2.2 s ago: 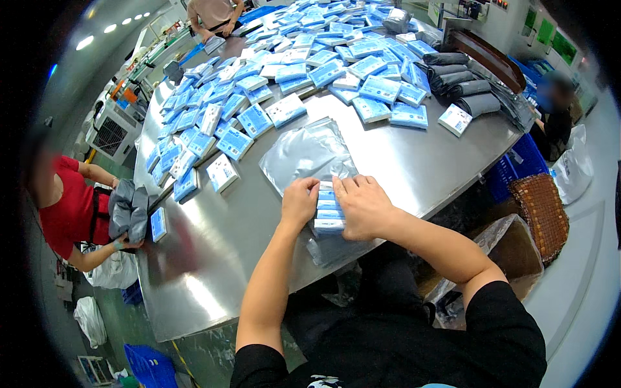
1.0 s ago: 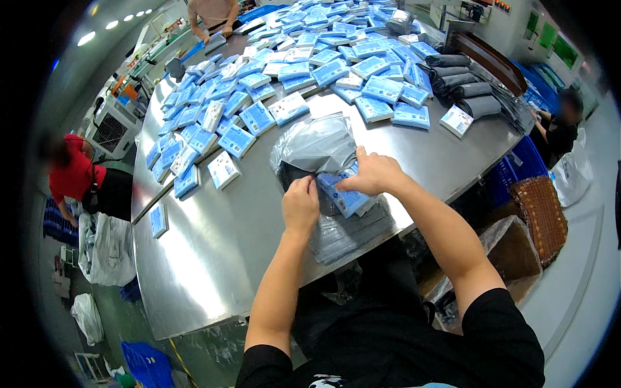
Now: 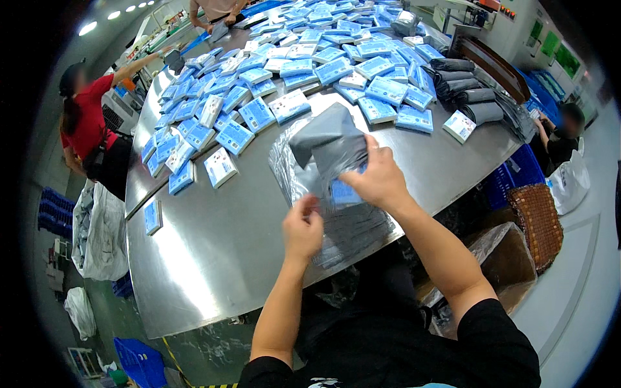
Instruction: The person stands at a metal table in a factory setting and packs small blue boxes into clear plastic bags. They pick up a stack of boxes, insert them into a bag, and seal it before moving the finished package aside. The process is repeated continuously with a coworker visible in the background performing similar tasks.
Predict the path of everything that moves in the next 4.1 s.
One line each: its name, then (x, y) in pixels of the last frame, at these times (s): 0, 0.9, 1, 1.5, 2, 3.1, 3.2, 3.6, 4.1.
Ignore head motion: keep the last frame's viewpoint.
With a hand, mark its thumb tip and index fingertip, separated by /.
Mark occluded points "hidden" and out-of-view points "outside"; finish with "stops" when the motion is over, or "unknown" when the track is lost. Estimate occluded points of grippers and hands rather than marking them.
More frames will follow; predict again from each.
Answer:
stack of blue and white boxes: (344, 189) (317, 193) (322, 194) (302, 186) (323, 189) hidden hidden hidden hidden
grey plastic mailer bag: (328, 148) (300, 163) (306, 161) (311, 162) (325, 162) (320, 168) (321, 165) (316, 168) (306, 173)
left hand: (319, 211)/(312, 198) (295, 215)/(290, 215) (302, 221)/(297, 216) (329, 193)/(329, 180) (306, 205)/(299, 195) (285, 178)/(280, 171) (287, 174)/(284, 168) (290, 183)/(285, 182) (326, 229)/(320, 233)
right hand: (342, 177)/(367, 144) (328, 184)/(330, 167) (346, 192)/(345, 185) (349, 207)/(351, 207) (367, 195)/(371, 194) (337, 190)/(334, 182) (338, 188)/(335, 180) (330, 197)/(326, 189) (295, 180)/(289, 164)

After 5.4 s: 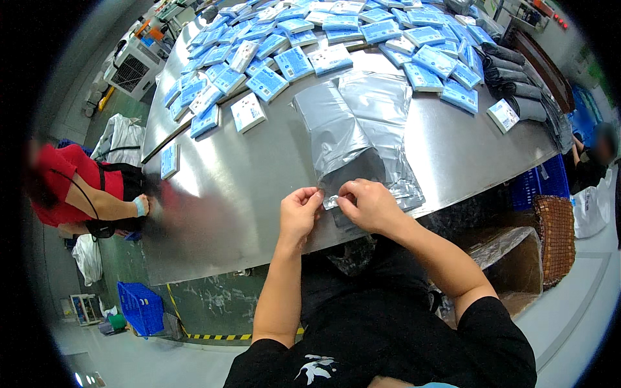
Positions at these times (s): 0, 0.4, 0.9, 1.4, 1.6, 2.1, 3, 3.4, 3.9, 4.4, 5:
grey plastic mailer bag: (338, 141) (335, 141) (335, 150) (330, 134) (326, 123) (324, 119) (170, 159) stops
stack of blue and white boxes: hidden hidden hidden hidden hidden hidden (421, 74) (431, 65) (440, 66) (454, 103) (459, 97)
left hand: (321, 193)/(320, 192) (325, 198)/(321, 192) (302, 203)/(297, 190) (315, 190)/(326, 180) (300, 148)/(301, 155) (331, 117)/(301, 103) (341, 134)/(342, 127) (348, 139)/(349, 132) (347, 140)/(348, 132) unknown
right hand: (341, 199)/(344, 195) (337, 204)/(340, 200) (506, 255)/(510, 251) (375, 175)/(368, 172) (368, 127)/(371, 132) (355, 136)/(359, 134) (346, 155)/(346, 149) (408, 84)/(428, 57) (440, 82)/(434, 61) (451, 119)/(452, 97) (456, 102)/(460, 82)

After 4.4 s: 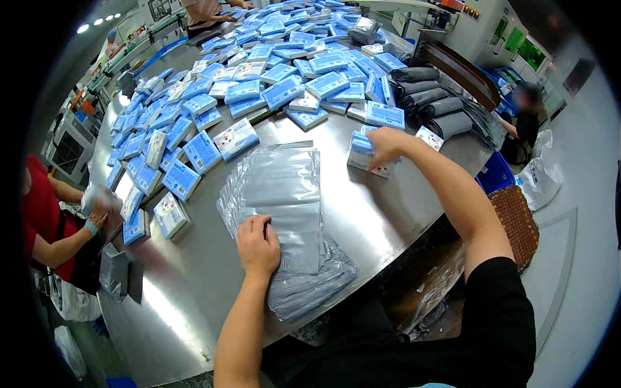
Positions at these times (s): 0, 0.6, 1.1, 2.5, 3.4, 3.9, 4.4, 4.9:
stack of blue and white boxes: (373, 152) (376, 144) (429, 137) (376, 101) (333, 106) (366, 165) (374, 188) (378, 209)
right hand: (372, 169)/(370, 143) (374, 150)/(376, 123) (427, 126)/(426, 135) (377, 93)/(379, 96) (330, 116)/(353, 79) (374, 181)/(365, 124) (367, 198)/(402, 160) (367, 238)/(384, 183)

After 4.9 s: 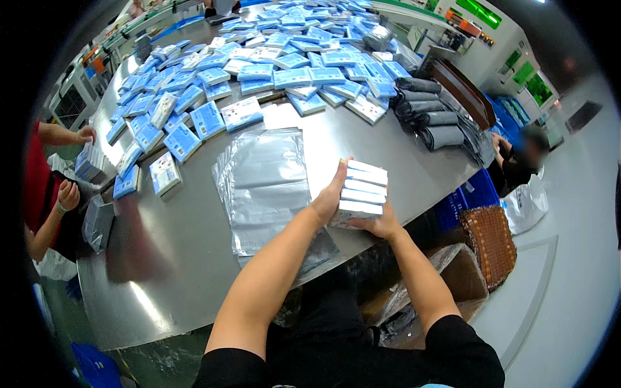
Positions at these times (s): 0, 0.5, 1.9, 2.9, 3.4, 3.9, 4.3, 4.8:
stack of blue and white boxes: (361, 194) (379, 200) (361, 227) (362, 233) (362, 238) (365, 245) (368, 247) (377, 268)
grey plastic mailer bag: hidden hidden (197, 206) (189, 213) (199, 206) (196, 198) (222, 207) (250, 205)
left hand: (346, 162)/(355, 162) (310, 194)/(314, 182) (149, 205)/(150, 199) (244, 229)/(239, 209) (217, 212)/(210, 218) (208, 223)/(212, 202) (245, 188)/(244, 189) (271, 190)/(271, 173)
right hand: (347, 223)/(370, 174) (397, 214)/(375, 197) (387, 238)/(360, 217) (389, 241)/(364, 221) (386, 246)/(362, 228) (390, 254)/(364, 236) (394, 258)/(368, 240) (401, 275)/(377, 256)

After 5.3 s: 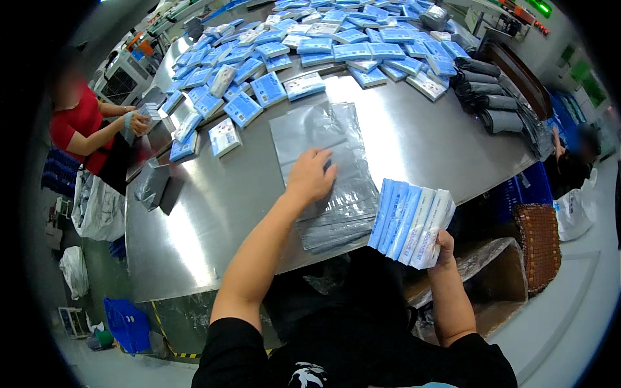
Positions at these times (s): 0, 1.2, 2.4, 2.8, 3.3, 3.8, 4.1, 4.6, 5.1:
stack of blue and white boxes: (411, 222) (411, 204) (411, 217) (375, 192) (341, 199) (346, 196) (355, 205) (347, 187) (353, 199)
grey plastic mailer bag: (312, 160) (317, 154) (317, 152) (312, 152) (315, 148) (308, 139) (304, 139) (311, 140) (308, 145)
left hand: (334, 171)/(329, 153) (325, 188)/(327, 182) (354, 176)/(353, 176) (335, 172)/(339, 169) (336, 163)/(338, 160) (333, 154)/(333, 151) (352, 167)/(349, 164) (321, 173)/(320, 166) (339, 196)/(338, 193)
right hand: (440, 237)/(411, 211) (444, 213)/(415, 193) (439, 226)/(416, 206) (378, 215)/(382, 160) (357, 218)/(351, 163) (356, 212)/(356, 151) (349, 208)/(357, 162) (341, 196)/(366, 142) (345, 192)/(358, 135)

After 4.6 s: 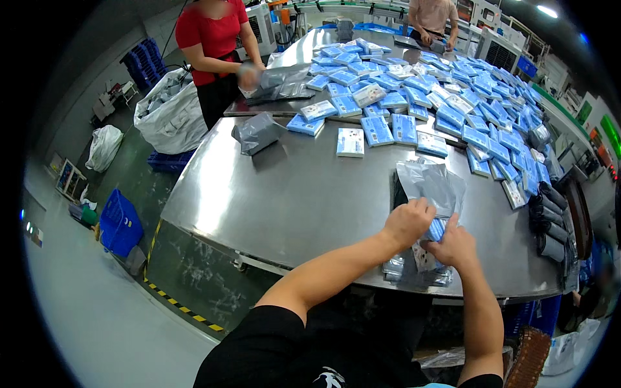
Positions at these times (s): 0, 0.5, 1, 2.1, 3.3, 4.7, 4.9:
stack of blue and white boxes: (430, 242) (428, 254) (430, 242) (446, 242) (424, 237) hidden hidden
grey plastic mailer bag: (430, 192) (423, 194) (428, 188) (452, 197) (419, 197) (415, 202) (416, 203)
left hand: (421, 221)/(424, 215) (425, 245)/(427, 243) (408, 222)/(409, 216) (418, 240)/(420, 225) (404, 252)/(396, 250) (423, 250)/(420, 245) (396, 241)/(387, 235)
right hand: (424, 247)/(460, 216) (427, 245)/(457, 208) (430, 237)/(457, 207) (460, 224)/(453, 222) (419, 253)/(424, 219) (437, 256)/(438, 254) (426, 249)/(429, 244)

